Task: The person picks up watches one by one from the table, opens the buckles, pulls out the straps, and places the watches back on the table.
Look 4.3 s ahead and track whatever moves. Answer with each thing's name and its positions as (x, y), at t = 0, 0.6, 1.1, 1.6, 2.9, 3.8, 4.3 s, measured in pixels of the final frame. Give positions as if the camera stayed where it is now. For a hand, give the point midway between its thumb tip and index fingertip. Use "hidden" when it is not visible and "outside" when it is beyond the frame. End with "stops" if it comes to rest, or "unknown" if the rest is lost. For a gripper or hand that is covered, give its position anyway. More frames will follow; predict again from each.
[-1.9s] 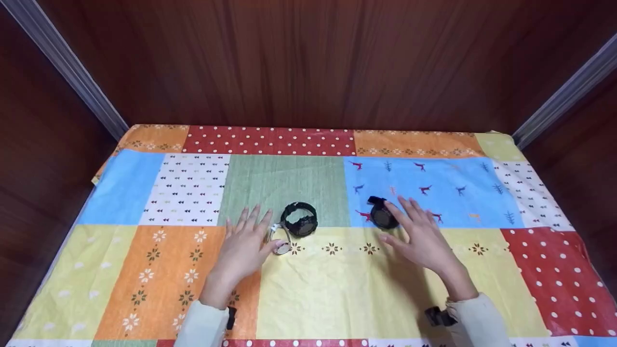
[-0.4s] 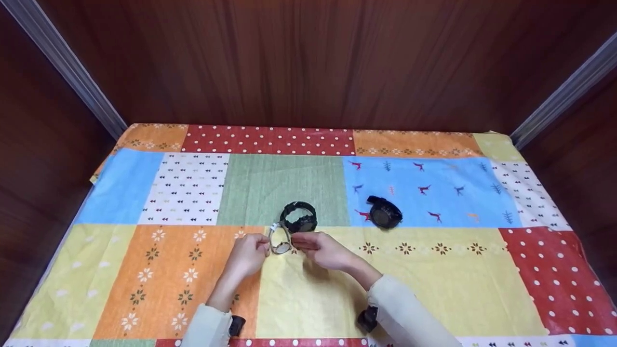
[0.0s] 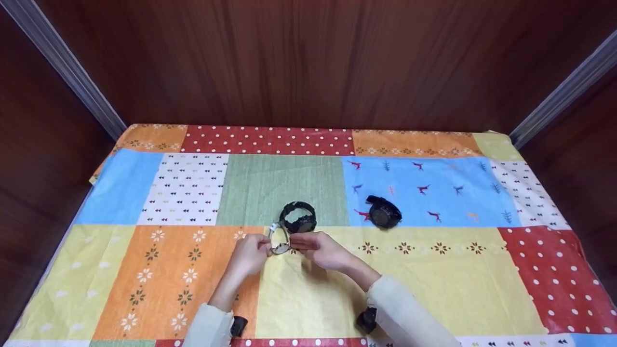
white-strap watch: (280, 239) (281, 237) (302, 232) (326, 227) (331, 213) stops
left hand: (275, 242) (278, 239) (297, 236) (321, 230) (325, 216) (327, 206) (332, 206)
right hand: (303, 243) (306, 241) (325, 236) (353, 234) (355, 221) (346, 208) (346, 212)

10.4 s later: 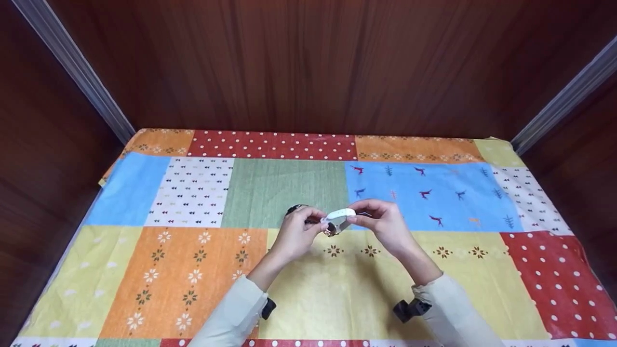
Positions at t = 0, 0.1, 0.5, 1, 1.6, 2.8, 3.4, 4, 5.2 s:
left hand: (331, 219) (331, 219) (336, 214) (339, 215) (344, 214) (343, 217) stops

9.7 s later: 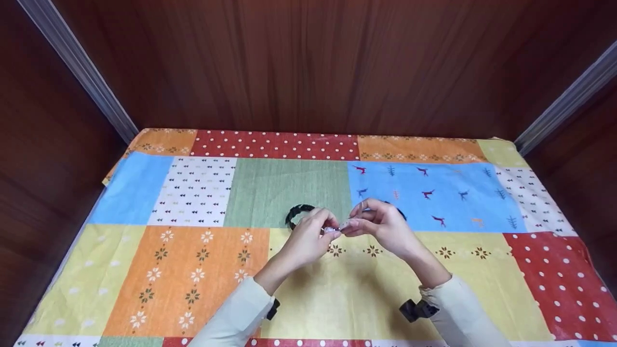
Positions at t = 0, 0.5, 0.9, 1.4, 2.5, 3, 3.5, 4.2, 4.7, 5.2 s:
white-strap watch: (335, 231) (336, 231) (336, 231) (336, 231) (334, 237) (333, 238) (326, 238) (308, 242) (289, 249) (275, 255)
left hand: (344, 228) (342, 226) (341, 227) (341, 222) (343, 226) (337, 218) (317, 214) (296, 219) (277, 227) (266, 232)
right hand: (355, 218) (356, 217) (355, 216) (354, 213) (343, 226) (344, 228) (346, 221) (326, 223) (304, 232) (291, 237)

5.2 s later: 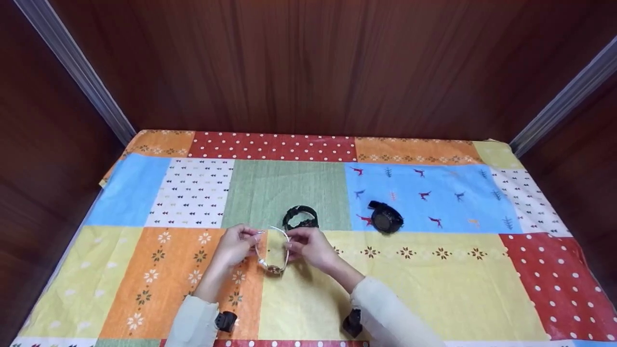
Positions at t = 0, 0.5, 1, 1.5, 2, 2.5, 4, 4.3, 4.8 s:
black watch with silver buckle: (301, 219) (301, 219) (301, 219) (301, 219) (301, 219) (303, 222) (312, 223) (319, 221) (332, 218)
left hand: (264, 233) (263, 236) (259, 233) (261, 228) (282, 216) (293, 217) (304, 222) (309, 220) (320, 216)
right hand: (289, 238) (292, 241) (297, 243) (310, 239) (325, 223) (330, 221) (337, 224) (342, 221) (354, 221)

